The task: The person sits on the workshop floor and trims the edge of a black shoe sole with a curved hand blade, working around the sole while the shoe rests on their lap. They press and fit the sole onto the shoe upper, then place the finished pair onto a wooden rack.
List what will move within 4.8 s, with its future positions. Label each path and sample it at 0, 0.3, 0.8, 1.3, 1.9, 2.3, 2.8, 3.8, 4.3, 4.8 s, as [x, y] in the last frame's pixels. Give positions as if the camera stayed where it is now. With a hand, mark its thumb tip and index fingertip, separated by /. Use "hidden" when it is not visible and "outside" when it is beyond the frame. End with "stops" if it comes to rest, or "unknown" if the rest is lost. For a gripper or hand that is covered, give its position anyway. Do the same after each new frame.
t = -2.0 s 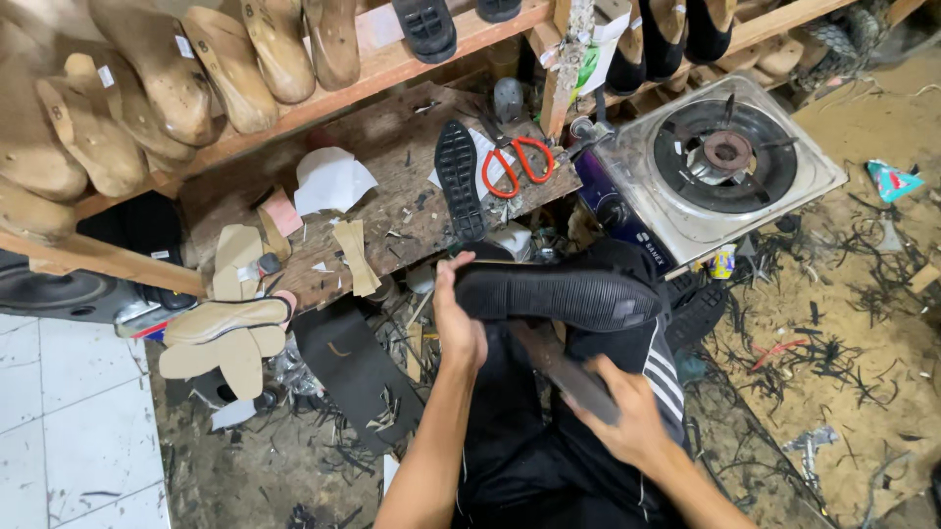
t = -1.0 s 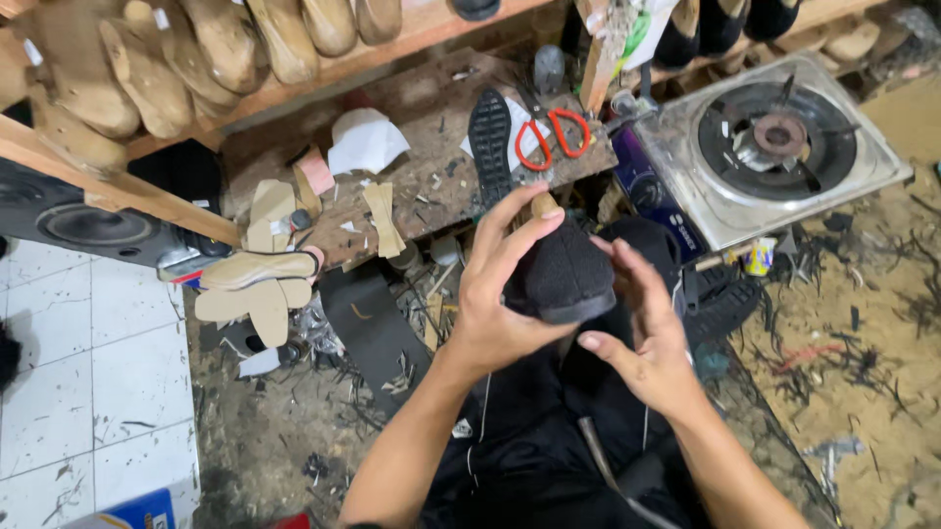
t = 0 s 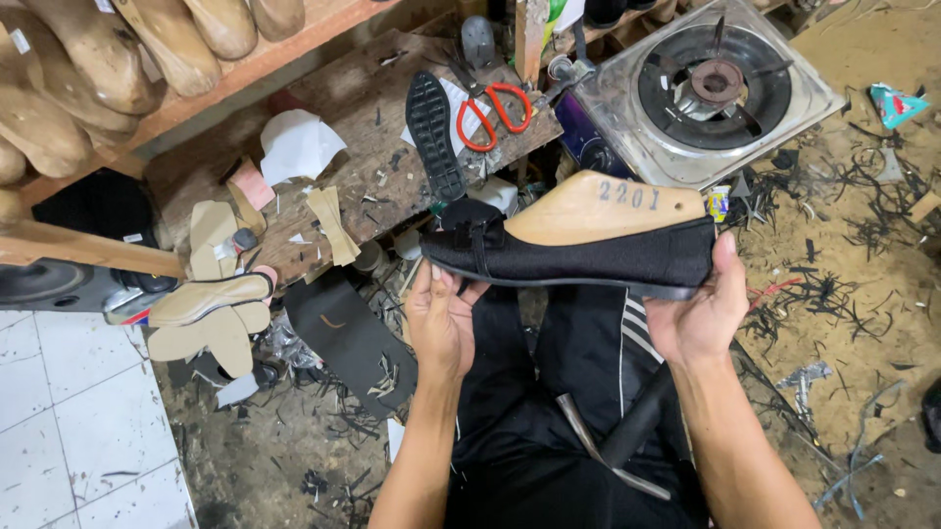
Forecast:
black flat shoe on wooden last: [576, 241] [579, 242] [592, 246] [624, 274] [542, 324] [538, 325] [595, 302] outside outside outside
left hand: [441, 269]/[446, 239] [441, 271]/[444, 234] [474, 270]/[469, 236] [567, 312]/[539, 268] [414, 238]/[461, 216] [411, 232]/[450, 228] [519, 225]/[519, 183] unknown
right hand: [728, 236]/[676, 205] [734, 243]/[681, 210] [724, 243]/[671, 214] [705, 249]/[649, 231] [600, 393]/[571, 397] [595, 395]/[562, 395] [608, 367]/[620, 320] outside outside [602, 249]/[600, 225]

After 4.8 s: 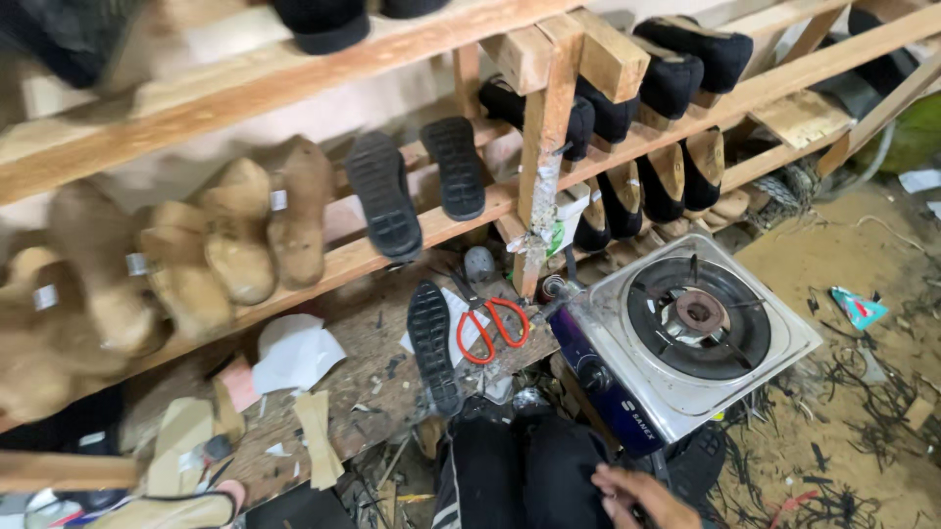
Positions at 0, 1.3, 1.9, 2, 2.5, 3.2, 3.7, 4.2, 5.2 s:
soleless black shoe upper on last: [701, 51] [701, 51] [701, 51] [701, 51] [774, 65] [545, 496] [532, 527] stops
black rubber sole: [384, 195] [384, 195] [384, 195] [384, 195] [384, 195] [384, 195] [384, 195] [386, 206] [475, 471]
black rubber sole: hidden hidden hidden hidden hidden hidden hidden [392, 201] [482, 432]
left hand: [575, 527]/[595, 503] [414, 389]/[427, 409] [519, 487]/[461, 427] [460, 452]/[459, 414] [494, 474]/[456, 428] [541, 469]/[490, 417] [434, 359]/[420, 322] [398, 126]/[395, 129] [432, 523]/[459, 430]
right hand: [603, 480]/[600, 452] outside/[555, 496] [708, 140]/[761, 45] [700, 87]/outside [820, 49]/[805, 52] outside outside outside outside

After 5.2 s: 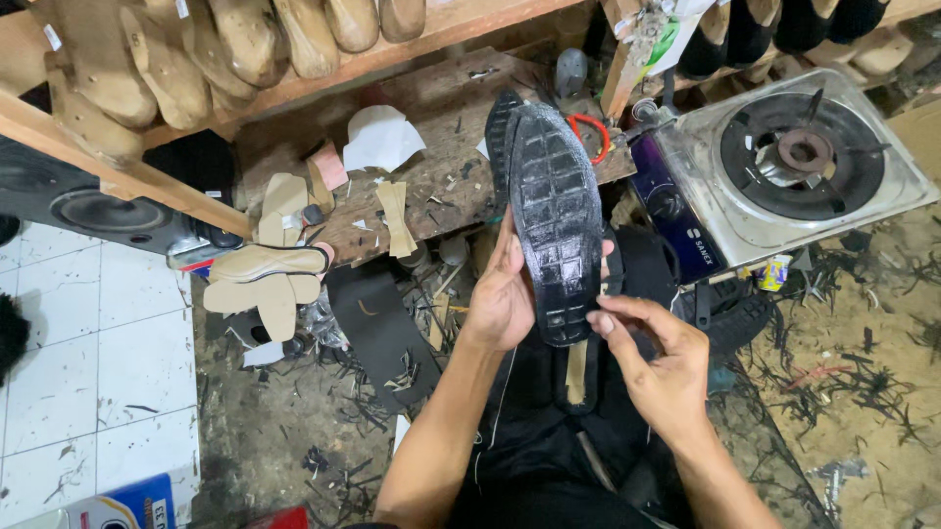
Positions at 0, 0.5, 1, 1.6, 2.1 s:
soleless black shoe upper on last: [578, 370] [578, 370] [578, 370] [585, 317] [576, 299]
black rubber sole: [556, 220] [655, 244] [748, 179] [763, 168] [763, 168]
black rubber sole: [553, 229] [528, 245] [508, 235] [714, 284] [740, 313]
left hand: [515, 245]/[544, 191] [511, 248]/[520, 204] [475, 231]/[501, 195] [597, 268]/[580, 209] [581, 315]/[553, 231]
right hand: [604, 320]/[606, 293] [692, 268]/[666, 207] [721, 215]/[745, 168] [702, 310]/[714, 272] [728, 329]/[746, 296]

